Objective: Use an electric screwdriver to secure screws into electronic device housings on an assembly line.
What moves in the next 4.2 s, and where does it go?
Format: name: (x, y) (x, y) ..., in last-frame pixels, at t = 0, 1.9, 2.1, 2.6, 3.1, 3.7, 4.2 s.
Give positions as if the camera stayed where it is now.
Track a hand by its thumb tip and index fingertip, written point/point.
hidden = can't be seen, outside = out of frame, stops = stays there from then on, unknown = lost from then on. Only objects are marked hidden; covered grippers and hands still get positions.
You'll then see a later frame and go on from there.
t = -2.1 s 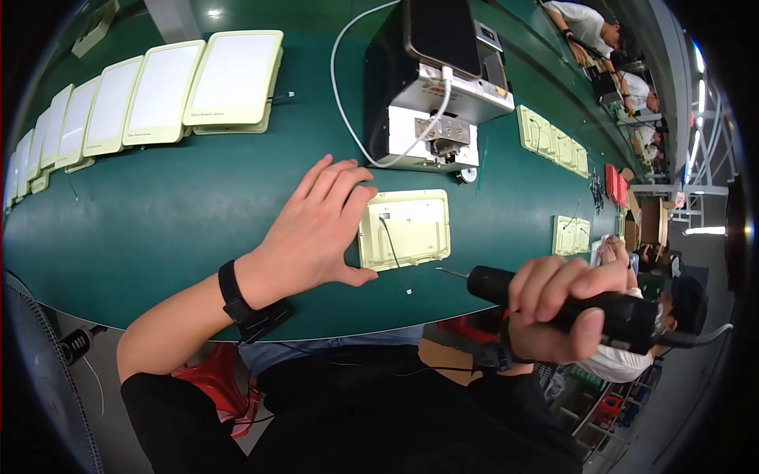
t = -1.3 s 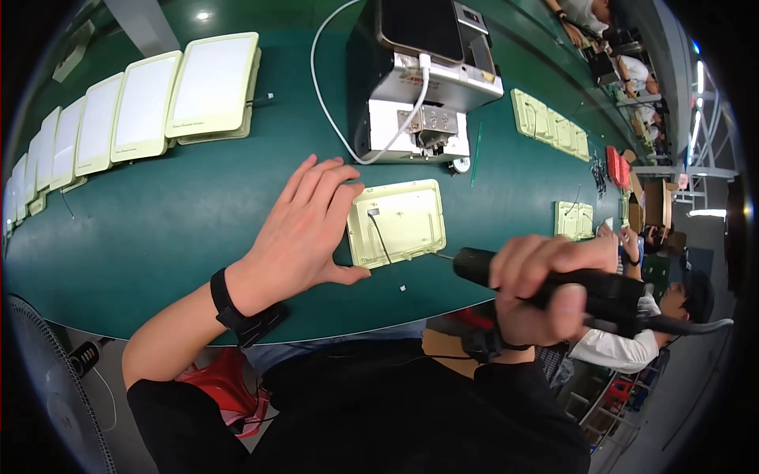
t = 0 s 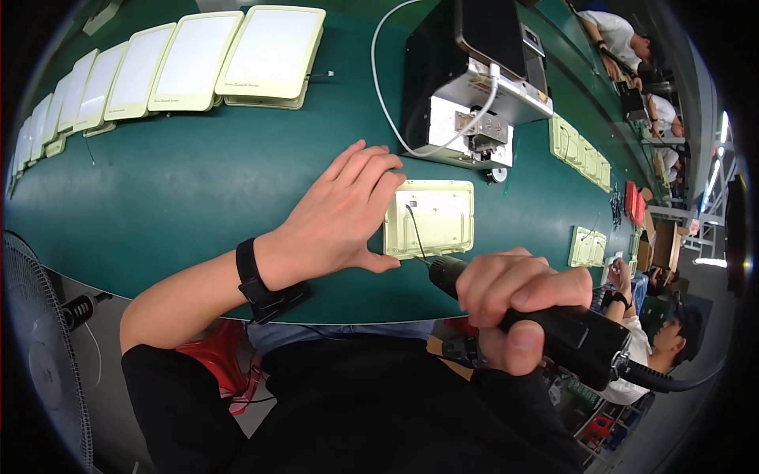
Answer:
black electric screwdriver: (534, 315) (650, 182) (617, 196) (547, 251) (538, 250) (627, 195) (575, 255)
left hand: (385, 257)/(400, 179) (370, 321)/(391, 281) (370, 317)/(394, 281) (381, 304)/(394, 284) (381, 306)/(397, 282) (369, 322)/(399, 277) (371, 310)/(393, 279)
right hand: (515, 354)/(529, 293) (673, 178)/(656, 149) (659, 180)/(644, 156) (539, 249)/(533, 201) (513, 240)/(510, 203) (644, 171)/(631, 159) (563, 238)/(560, 216)

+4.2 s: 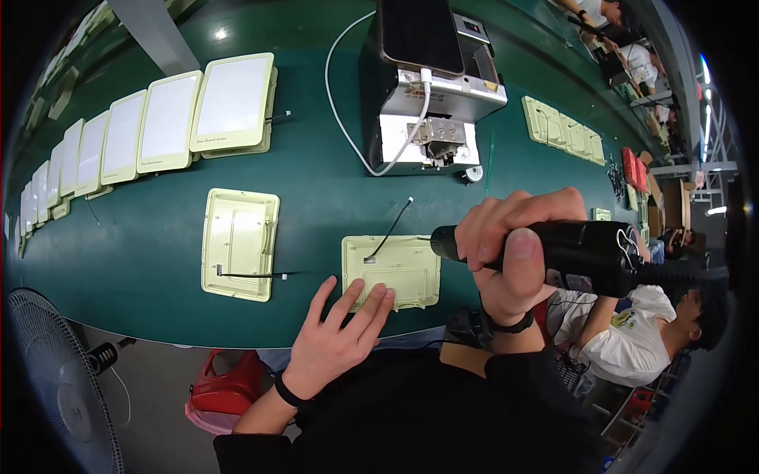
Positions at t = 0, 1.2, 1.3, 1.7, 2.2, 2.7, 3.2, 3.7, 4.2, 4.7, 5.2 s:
black electric screwdriver: (540, 251) (571, 267) (568, 270) (553, 267) (587, 140) (459, 302) (493, 325) (559, 345) (621, 216) (546, 233) (420, 291)
left hand: (370, 328)/(385, 296) (372, 341)/(382, 281) (371, 341)/(382, 281) (371, 341)/(382, 281) (374, 339)/(391, 282) (376, 323)/(391, 285) (374, 306)/(360, 278) (382, 326)/(380, 315) (380, 321)/(382, 288) (374, 314)/(381, 279) (373, 315)/(379, 282)
right hand: (518, 236)/(521, 211) (569, 255)/(563, 230) (562, 257)/(559, 234) (541, 253)/(541, 236) (609, 102)/(585, 102) (465, 321)/(476, 250) (555, 375)/(543, 291) (626, 387)/(618, 327) (660, 190)/(643, 158) (590, 210)/(576, 165) (394, 297)/(417, 238)

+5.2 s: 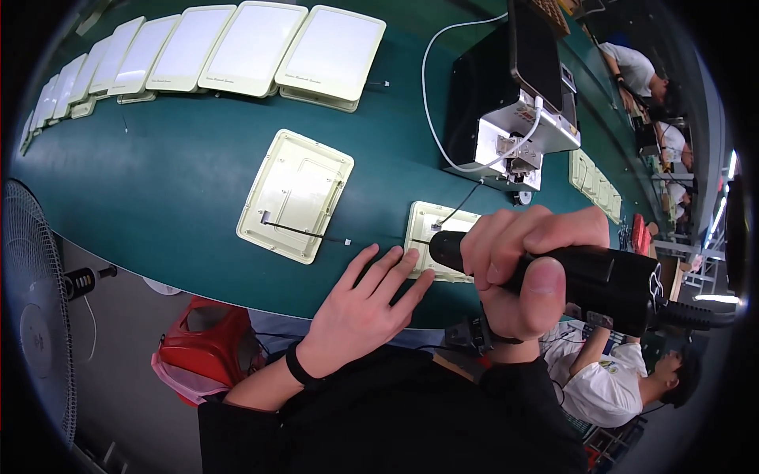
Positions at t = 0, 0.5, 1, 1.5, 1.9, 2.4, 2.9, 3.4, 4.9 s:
black electric screwdriver: (548, 273) (571, 283) (646, 217) (589, 315) (583, 320) (647, 209) (573, 341) (586, 358) (591, 369)
left hand: (405, 303)/(425, 271) (404, 304)/(427, 272) (403, 297)/(425, 265) (391, 296)/(422, 269) (390, 299)/(421, 270) (397, 296)/(422, 274) (401, 284)/(417, 265) (421, 299)/(434, 281) (428, 313)/(437, 303)
right hand: (543, 271)/(541, 231) (568, 281)/(566, 245) (667, 194)/(652, 181) (587, 329)/(589, 298) (586, 318)/(578, 293) (669, 177)/(657, 169) (568, 369)/(578, 318) (575, 388)/(595, 339) (555, 387)/(576, 351)

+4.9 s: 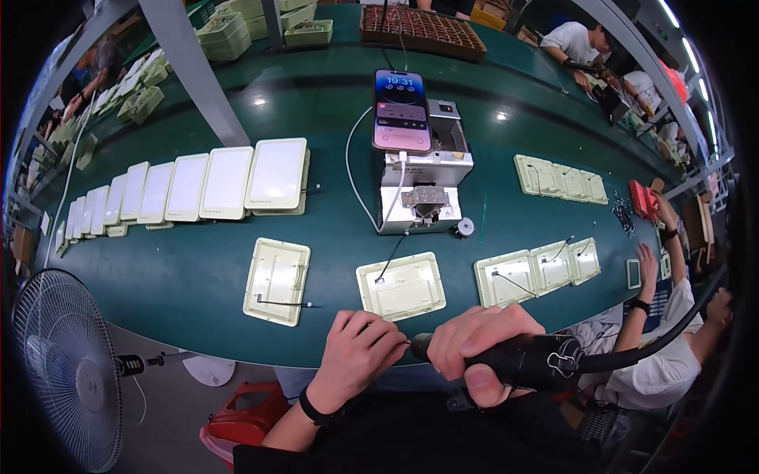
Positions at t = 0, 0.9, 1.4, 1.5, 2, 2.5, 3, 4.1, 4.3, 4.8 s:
black electric screwdriver: (500, 355) (430, 332) (449, 335) (467, 351) (526, 358) (576, 354) (607, 333) (444, 259) (447, 258) (491, 176)
pale yellow plastic housing with black wire: (401, 287) (401, 287) (395, 299) (383, 319) (320, 265) (283, 279) (274, 282) stops
pale yellow plastic housing with black wire: (505, 280) (505, 280) (505, 280) (505, 280) (505, 280) (505, 280) (464, 303) (409, 299) stops
left hand: (400, 348)/(400, 337) (381, 327)/(390, 299) (379, 339)/(378, 319) (374, 354)/(369, 339) (345, 287)/(331, 265) (346, 284)/(321, 243) (453, 348)/(475, 311) (412, 343)/(426, 319) (412, 344)/(425, 317) (409, 336)/(420, 312)
right hand: (459, 378)/(469, 341) (414, 354)/(429, 315) (442, 345)/(450, 315) (477, 359)/(477, 327) (540, 379)/(535, 340) (570, 374)/(574, 340) (632, 355)/(628, 317) (438, 255)/(451, 238) (433, 253)/(448, 240) (511, 147)/(510, 139)

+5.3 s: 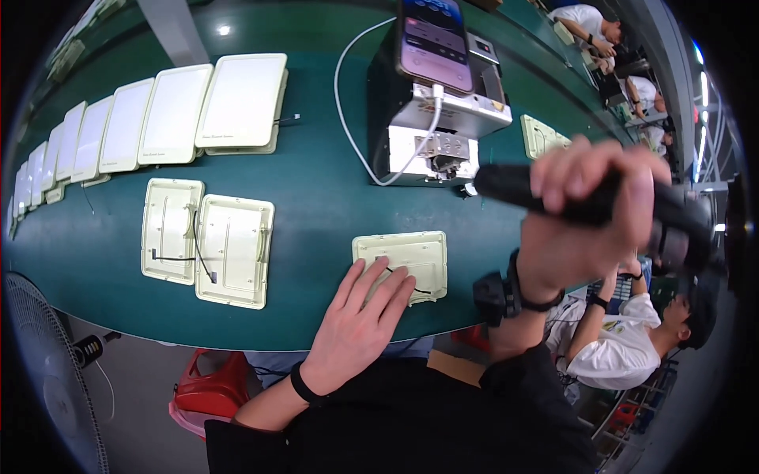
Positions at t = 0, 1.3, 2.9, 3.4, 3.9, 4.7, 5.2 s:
black electric screwdriver: (591, 204) (544, 238) (558, 166) (557, 153) (556, 162) (541, 160) (550, 165)
left hand: (390, 308)/(408, 281) (386, 310)/(408, 283) (441, 226)/(446, 218) (441, 223)/(447, 215) (447, 238)/(449, 229) (632, 356)/(645, 346) (642, 365)/(663, 346)
right hand: (627, 166)/(610, 147) (545, 220)/(541, 203) (554, 135)/(556, 140) (540, 124)/(540, 134) (543, 130)/(545, 140) (539, 129)/(541, 124) (545, 138)/(548, 135)

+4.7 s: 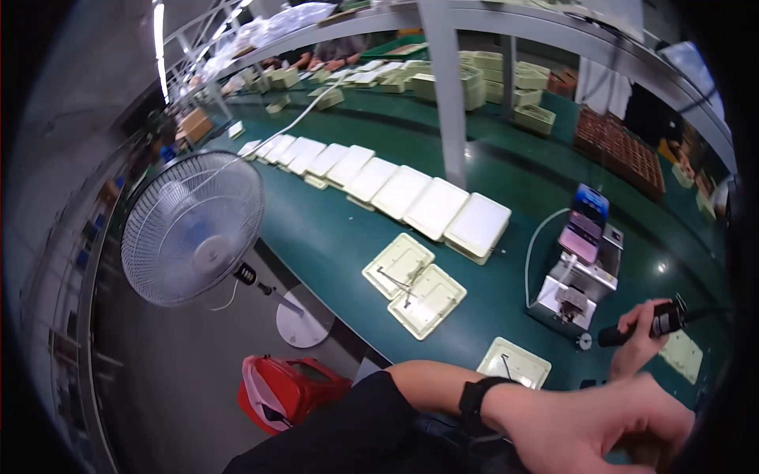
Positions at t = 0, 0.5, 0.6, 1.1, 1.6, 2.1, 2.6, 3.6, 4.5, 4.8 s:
black electric screwdriver: (642, 327) (643, 328) (646, 333) (639, 331) (627, 319) (623, 308) (640, 321) (603, 357) (605, 383) (604, 381)
left hand: (629, 434)/(643, 430) (630, 422)/(651, 409) (638, 433)/(659, 422) unknown
right hand: (646, 301)/(649, 297) (645, 305)/(648, 304) (644, 309)/(649, 304) (628, 309)/(638, 310) (613, 301)/(625, 303) (614, 294)/(624, 292) (628, 298)/(637, 298) (613, 350)/(621, 337) (611, 376)/(619, 370) (610, 374)/(616, 369)

